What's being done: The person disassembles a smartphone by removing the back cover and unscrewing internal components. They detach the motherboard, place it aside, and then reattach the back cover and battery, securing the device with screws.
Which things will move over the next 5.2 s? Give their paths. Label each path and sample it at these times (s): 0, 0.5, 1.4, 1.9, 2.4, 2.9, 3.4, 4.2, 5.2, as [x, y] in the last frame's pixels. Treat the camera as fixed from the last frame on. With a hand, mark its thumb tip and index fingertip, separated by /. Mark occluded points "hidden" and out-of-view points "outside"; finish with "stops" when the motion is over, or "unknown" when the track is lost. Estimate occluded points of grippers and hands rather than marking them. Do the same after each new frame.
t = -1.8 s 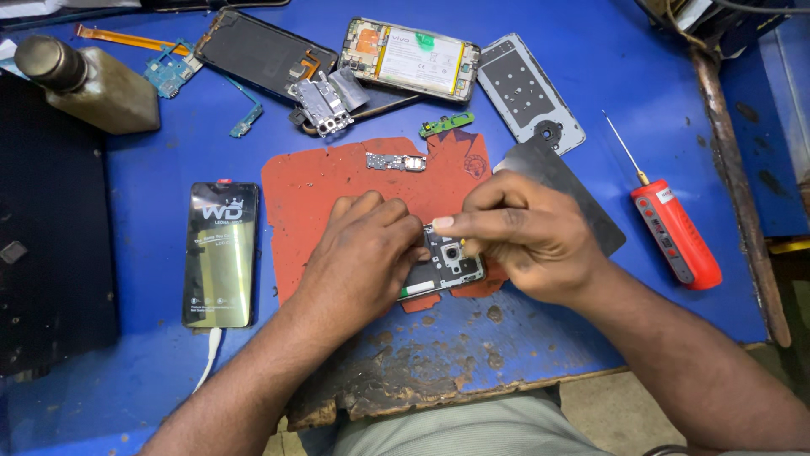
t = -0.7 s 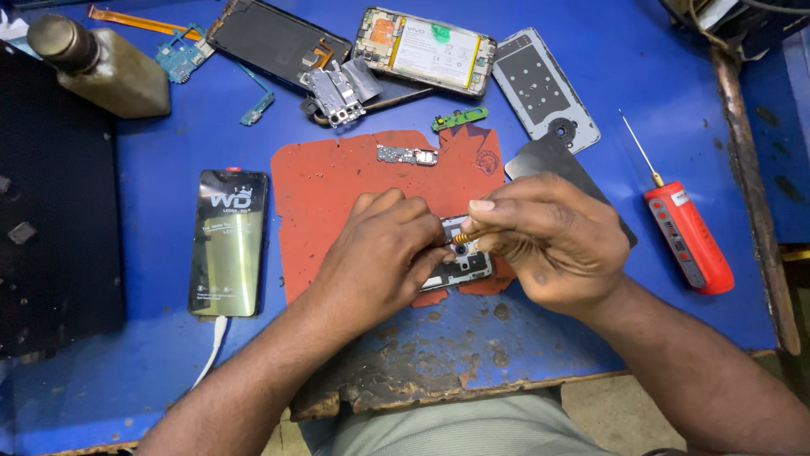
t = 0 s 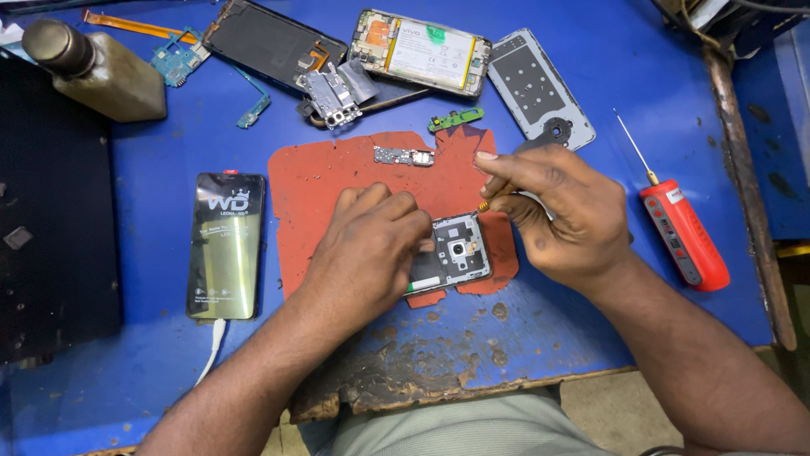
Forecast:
opened smartphone with exposed battery: [428, 263] [428, 264] [428, 264] [428, 264] [427, 264] [421, 261] [417, 260] [417, 260] [411, 266]
gold precision screwdriver: [494, 203] [480, 210] [480, 206] [481, 203] [498, 198] [549, 173] [659, 109] [676, 99] [462, 248]
left hand: [413, 246]/[422, 239] [421, 246]/[420, 242] [415, 248]/[421, 244] [421, 245]/[421, 240] [430, 243]/[422, 237] [419, 231]/[411, 227] [413, 199]/[400, 194] [511, 73]/[521, 75] [433, 264]/[412, 212]
right hand: [492, 195]/[485, 155] [470, 216]/[467, 186] [483, 203]/[465, 172] [490, 201]/[472, 167] [493, 195]/[491, 150] [530, 172]/[551, 128] [651, 118]/[699, 70] [657, 100]/[705, 56] [455, 295]/[437, 226]

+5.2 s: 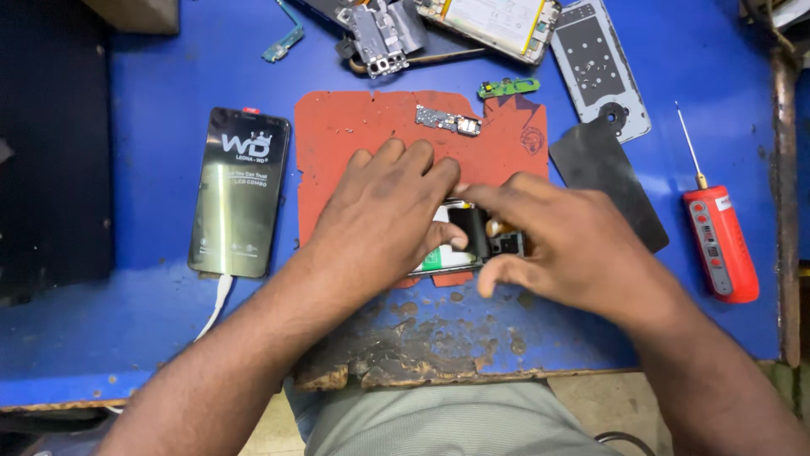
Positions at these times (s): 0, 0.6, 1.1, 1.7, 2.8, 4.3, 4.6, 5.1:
opened smartphone with exposed battery: [437, 241] [448, 232] [449, 231] [463, 246] stops
gold precision screwdriver: [495, 228] [532, 222] [552, 211] [634, 160] [588, 171] [539, 193] stops
grey motherboard cover with black flap: [487, 236] [497, 232] [502, 228] [494, 231] stops
left hand: [460, 242]/[446, 183] [450, 248]/[451, 190] [448, 249]/[451, 189] [475, 277]/[471, 201] [483, 274]/[472, 207] [468, 275]/[468, 208] [467, 275]/[467, 206] [469, 278]/[473, 202]
right hand: [479, 277]/[471, 202] [504, 232]/[498, 206] [519, 228]/[515, 192] [629, 127]/[596, 129] [564, 172]/[595, 134] [519, 205]/[544, 173] [532, 193]/[537, 149] [537, 193]/[538, 150]

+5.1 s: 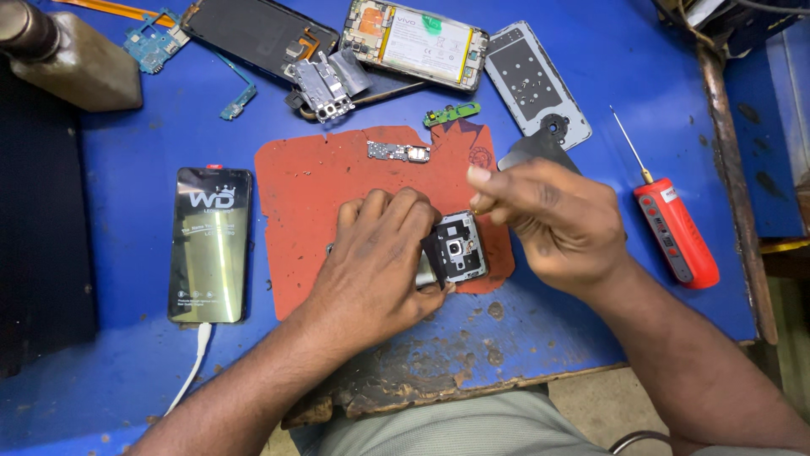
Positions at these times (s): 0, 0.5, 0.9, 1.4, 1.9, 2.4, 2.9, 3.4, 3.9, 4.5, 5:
opened smartphone with exposed battery: [425, 263] [425, 268] [422, 272] [433, 271] [416, 261] [416, 257] [414, 258] [403, 206] [421, 214] [429, 217] [416, 191]
gold precision screwdriver: [481, 208] [496, 201] [525, 187] [539, 183] [585, 140] [611, 109] [593, 108] [494, 186] [527, 205] stops
grey motherboard cover with black flap: [454, 248] [454, 249] [454, 244] [434, 209] [474, 147] [520, 109] [513, 109] stops
left hand: [441, 295]/[432, 222] [445, 289]/[438, 222] [447, 285]/[437, 212] [435, 253]/[417, 171] [423, 227]/[401, 151] [409, 299]/[400, 228] [412, 288]/[395, 235] [414, 226]/[406, 176] [429, 236]/[427, 194] [435, 235]/[437, 198] [429, 223]/[418, 173]
right hand: [488, 208]/[475, 170] [493, 200]/[496, 153] [520, 189]/[547, 139] [500, 188]/[502, 142] [518, 156]/[523, 101] [555, 114]/[576, 76] [549, 113]/[568, 84] [485, 202]/[486, 173] [473, 206]/[485, 192] [457, 212]/[468, 196] [428, 268]/[446, 180]

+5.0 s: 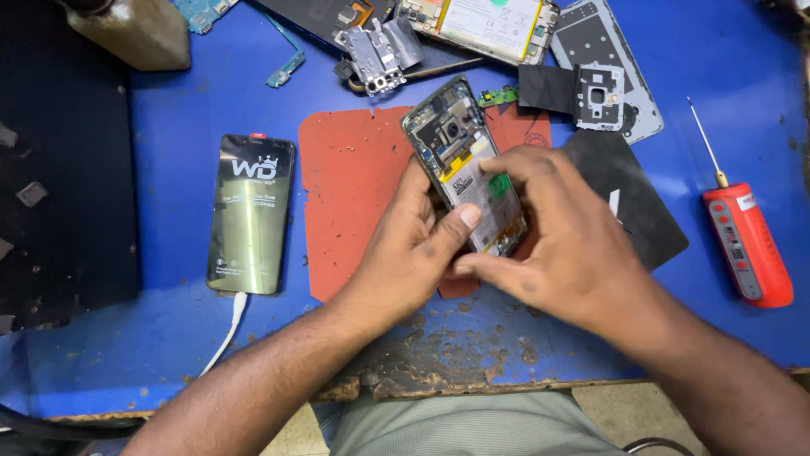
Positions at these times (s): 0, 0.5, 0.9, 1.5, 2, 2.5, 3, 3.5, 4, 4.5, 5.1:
opened smartphone with exposed battery: [466, 175] [446, 230] [453, 228] [476, 240] [476, 237] [476, 237] [442, 232] [445, 225] stops
gold precision screwdriver: [584, 199] [584, 199] [583, 200] [581, 194] [622, 184] [577, 234] stops
thin metal pry blade: [614, 203] [614, 203] [614, 203] [570, 269] [506, 278] [477, 307] [446, 278] [419, 270] [418, 262] [413, 262] [415, 257]
left hand: [474, 210]/[466, 156] [431, 293]/[443, 185] [425, 282]/[453, 184] [510, 265]/[512, 210] [474, 231]/[463, 216] [474, 273]/[468, 256] [409, 275]/[414, 186] [429, 269]/[418, 198] [431, 273]/[416, 200] [428, 276]/[414, 201] [428, 269]/[414, 201]
right hand: [470, 257]/[499, 165] [487, 280]/[461, 226] [607, 206]/[623, 167] [573, 225]/[575, 205] [621, 192]/[634, 172] [514, 258]/[517, 240] [492, 267]/[494, 255] [489, 265]/[485, 255] [487, 263]/[483, 250] stops

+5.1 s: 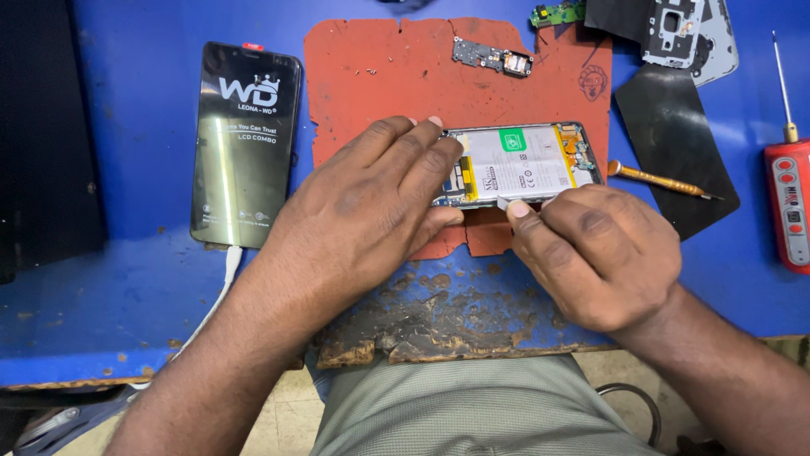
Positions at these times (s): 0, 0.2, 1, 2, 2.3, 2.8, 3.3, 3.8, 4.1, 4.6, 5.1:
right hand: [519, 218]/[521, 207] [527, 205]/[531, 194] [530, 212]/[527, 192] [521, 212]/[519, 202] [516, 212]/[511, 201] [527, 212]/[513, 201] [524, 206]/[512, 198] [515, 197]/[523, 190] [510, 189]/[518, 188] [497, 220]/[504, 199] [511, 214]/[502, 200]

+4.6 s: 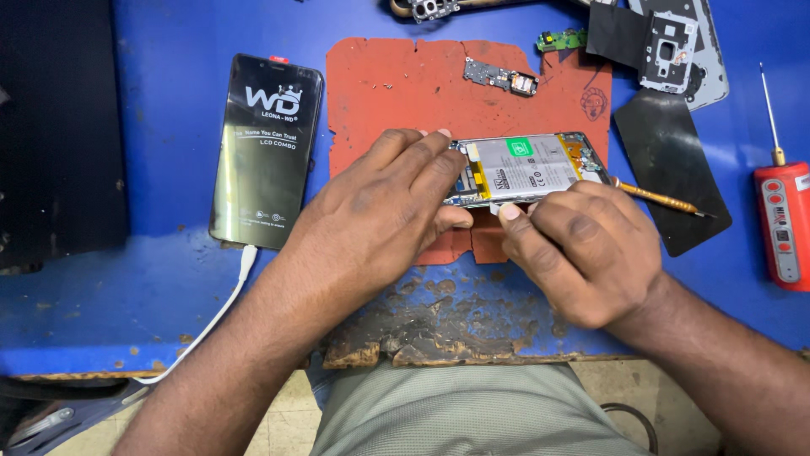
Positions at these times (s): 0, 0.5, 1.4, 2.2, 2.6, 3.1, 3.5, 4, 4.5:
thin metal pry blade: [495, 209] [494, 210] [486, 206] stops
right hand: [501, 229]/[509, 209] [515, 225]/[507, 210] [505, 205]/[507, 199] [497, 223]/[496, 210] [506, 212]/[504, 202] [493, 231]/[501, 208] [497, 224]/[495, 216] [505, 213]/[504, 206] [503, 208]/[503, 196]

